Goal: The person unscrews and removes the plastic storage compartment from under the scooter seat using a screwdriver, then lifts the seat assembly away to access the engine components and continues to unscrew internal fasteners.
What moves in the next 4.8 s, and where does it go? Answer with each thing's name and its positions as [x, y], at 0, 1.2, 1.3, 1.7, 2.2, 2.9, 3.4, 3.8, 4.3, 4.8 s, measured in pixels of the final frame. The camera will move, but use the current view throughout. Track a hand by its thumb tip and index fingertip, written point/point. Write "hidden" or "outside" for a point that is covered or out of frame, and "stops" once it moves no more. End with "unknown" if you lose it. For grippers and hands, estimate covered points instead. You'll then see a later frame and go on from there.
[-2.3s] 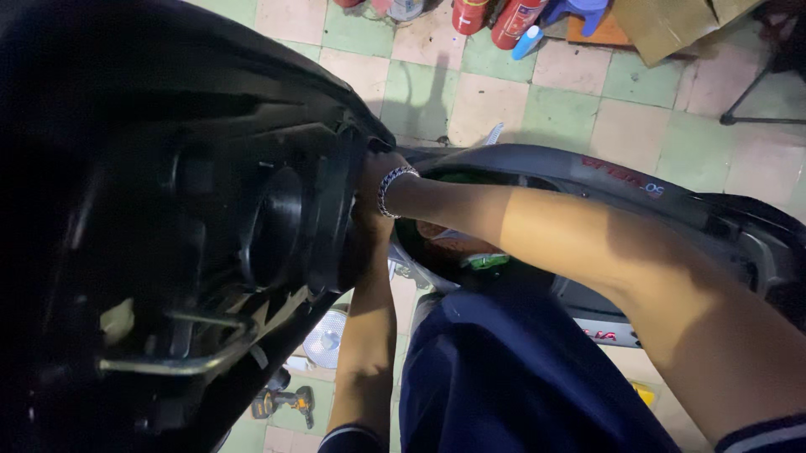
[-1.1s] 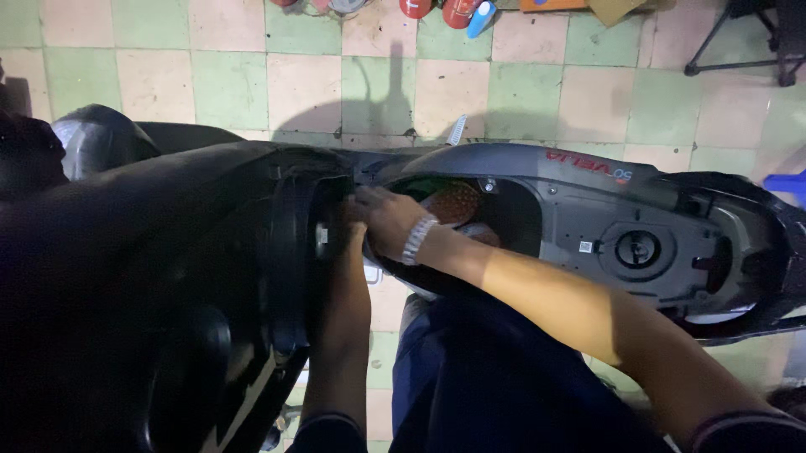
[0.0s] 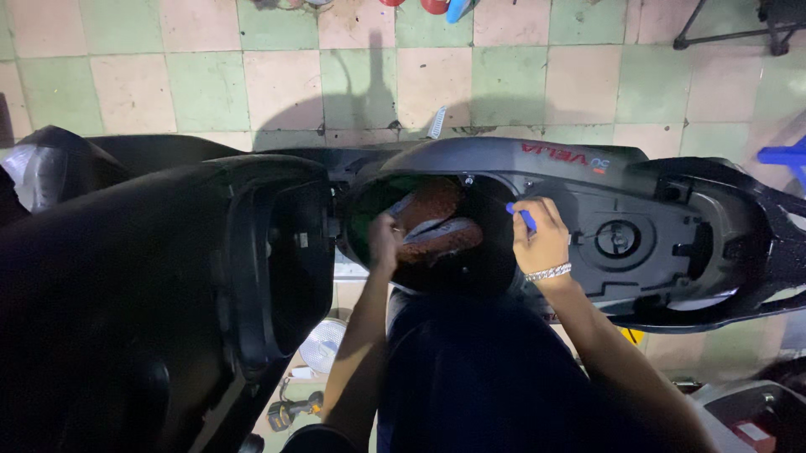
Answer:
blue-handled screwdriver: [523, 216] [525, 203] [526, 204] [526, 204] [532, 201] [498, 189] [474, 181] stops
left hand: [389, 213]/[392, 225] [511, 187]/[510, 206] [513, 188]/[511, 206] [512, 187]/[510, 208] [518, 186]/[517, 203] [461, 204]/[470, 216] [460, 183]/[457, 184] [467, 193]/[465, 181] [475, 191]/[474, 181] [468, 194]/[470, 188]
right hand: [518, 213]/[517, 205] [523, 201]/[525, 189] [523, 201]/[525, 190] [524, 203]/[526, 191] [527, 199]/[533, 188] [495, 203]/[504, 201] [469, 171]/[483, 162] [479, 196]/[479, 185] [481, 194]/[480, 185] [476, 202]/[486, 196]

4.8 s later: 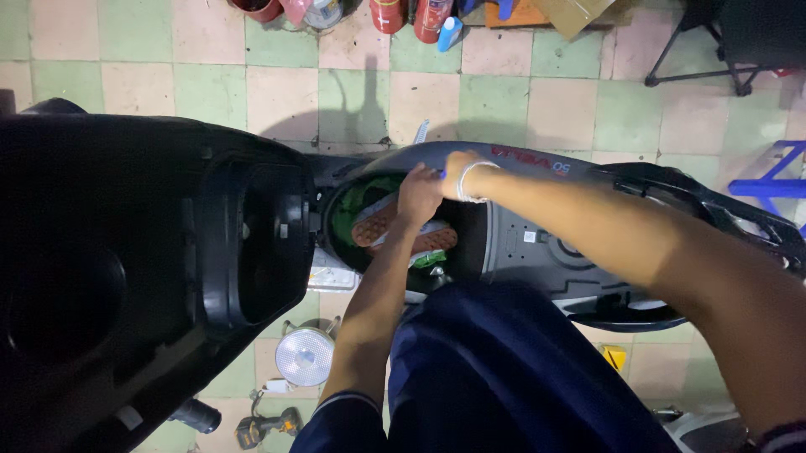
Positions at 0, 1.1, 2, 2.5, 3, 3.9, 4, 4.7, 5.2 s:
blue-handled screwdriver: [441, 174] hidden [430, 183] [418, 192] [423, 183] [437, 182] [434, 181] [438, 186] [430, 189]
left hand: [440, 190]/[442, 184] [451, 188]/[449, 180] [432, 197]/[445, 179] [436, 192]/[407, 198] [452, 176]/[415, 197] [460, 187]/[439, 172] [454, 182]/[423, 175] [473, 185]/[450, 167] [464, 181]/[433, 180]
right hand: [446, 194]/[456, 191] [457, 184]/[460, 180] [434, 196]/[438, 176] [425, 195]/[421, 194] [434, 183]/[424, 184] [435, 171]/[434, 184] [439, 172]/[436, 184] [435, 174]/[435, 187] [432, 182]/[425, 194]

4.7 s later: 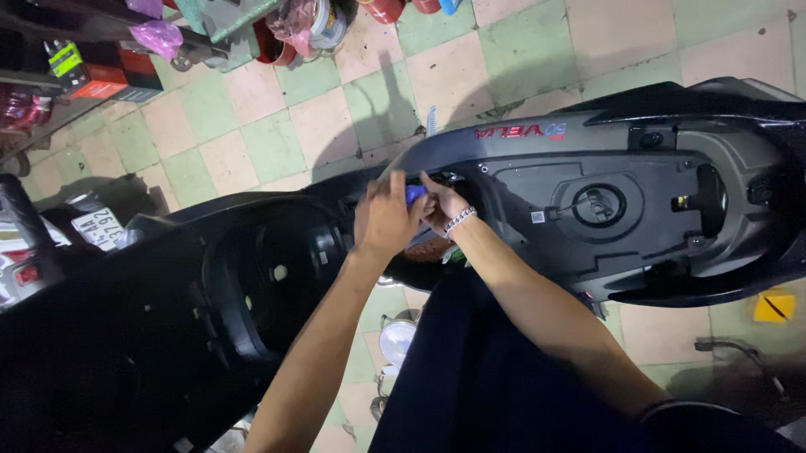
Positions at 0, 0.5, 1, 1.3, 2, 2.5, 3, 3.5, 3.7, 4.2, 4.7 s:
blue-handled screwdriver: [413, 194] [410, 197] [429, 219] [438, 223] [504, 293] [483, 299] [477, 295] [490, 300] [495, 304] [497, 287] [481, 306]
left hand: [426, 194]/[401, 182] [418, 192]/[394, 197] [442, 201]/[434, 197] [461, 196]/[450, 188] [433, 232]/[440, 233] [474, 273]/[469, 269] [468, 284]/[469, 275] [473, 288]/[472, 279] [472, 287]/[474, 280] [471, 293]/[477, 279] [473, 303]/[471, 292]
right hand: [422, 174]/[425, 188] [427, 181]/[422, 196] [443, 191]/[442, 196] [444, 188]/[447, 201] [498, 285]/[492, 290] [489, 317]/[495, 307] [484, 311]/[497, 308] [487, 314]/[500, 310] [491, 310]/[489, 313] [499, 312]/[510, 308] [481, 320]/[497, 321]

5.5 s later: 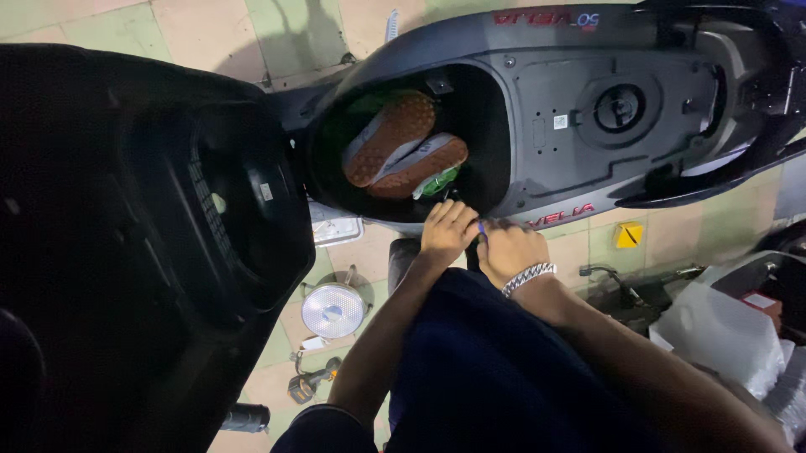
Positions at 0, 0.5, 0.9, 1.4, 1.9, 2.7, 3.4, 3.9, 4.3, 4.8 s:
blue-handled screwdriver: [481, 226] [479, 223] [479, 219] [480, 222] [480, 216] [483, 209] [532, 185] [460, 211] [462, 186] [456, 191]
left hand: [476, 223]/[474, 215] [474, 228]/[475, 214] [473, 225]/[474, 210] [476, 220]/[476, 207] [456, 193]/[464, 185] [452, 194]/[451, 192] [434, 191]/[440, 190] [351, 267]/[358, 256] [331, 265]/[347, 257] [362, 255]/[368, 244]
right hand: [480, 243]/[487, 227] [479, 248]/[483, 225] [481, 241]/[482, 223] [477, 235]/[484, 213] [480, 234]/[495, 218] [494, 239]/[495, 202] [543, 197]/[549, 184] [485, 219]/[477, 203] [482, 195]/[478, 180] [477, 199]/[475, 183]

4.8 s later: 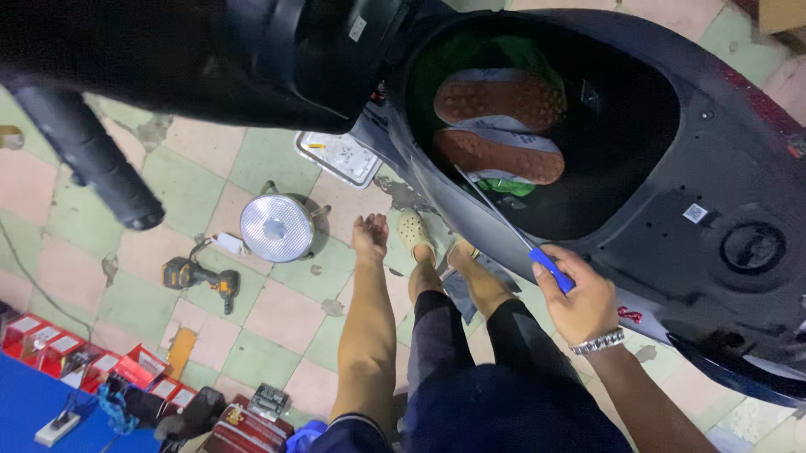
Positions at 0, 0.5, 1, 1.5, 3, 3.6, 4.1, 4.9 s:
blue-handled screwdriver: [523, 240] [541, 245] [604, 238] [678, 285] [559, 157] [572, 140] [475, 122] [453, 116]
pair of brown-soled sneakers: [500, 127] [500, 127] [504, 122] [561, 145] [731, 238] stops
green cloth: [491, 60] [491, 60] [491, 60] [491, 60] [520, 138] [511, 151] [531, 150] [531, 150]
left hand: [357, 215]/[371, 211] [438, 128]/[419, 110] [499, 142]/[526, 107] [547, 181]/[559, 94] [541, 193]/[526, 188] [448, 118]/[420, 117] [471, 157]/[448, 138] [478, 145]/[477, 146]
right hand: [537, 266]/[545, 250] [554, 280]/[559, 271] [608, 271]/[609, 268] [680, 326]/[676, 316] [565, 173]/[569, 168] [580, 157]/[581, 153] [473, 123]/[480, 121] [446, 127]/[460, 115]

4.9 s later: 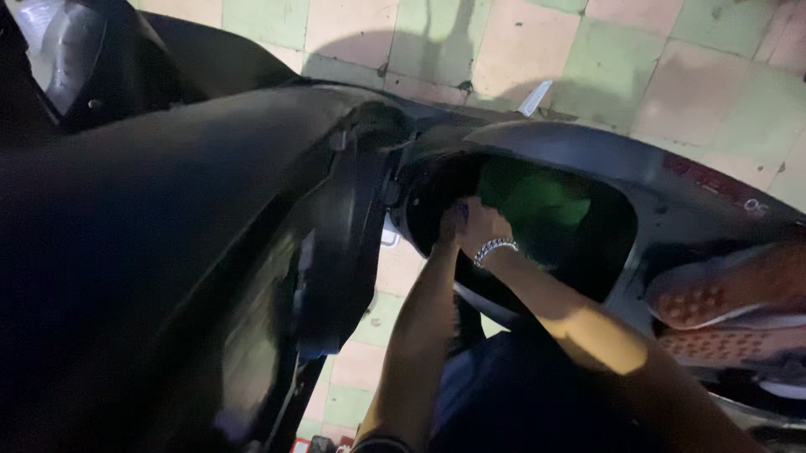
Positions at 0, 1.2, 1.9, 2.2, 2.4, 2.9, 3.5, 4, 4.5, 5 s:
blue-handled screwdriver: [462, 211] hidden [426, 211] [432, 221] [421, 203] [429, 208] [427, 201] [429, 205] [430, 214] [438, 223]
left hand: [489, 211]/[488, 207] [417, 208]/[418, 204] [446, 213]/[422, 206] [457, 224]/[446, 194] [442, 207]/[426, 198] [452, 213]/[440, 196] [437, 207]/[422, 200] [438, 215]/[421, 209] [450, 212]/[425, 195] [461, 234]/[450, 201]
right hand: [459, 226]/[468, 206] [424, 202]/[425, 209] [434, 187]/[422, 190] [428, 187]/[422, 195] [432, 190]/[426, 192] [431, 188]/[428, 194] stops

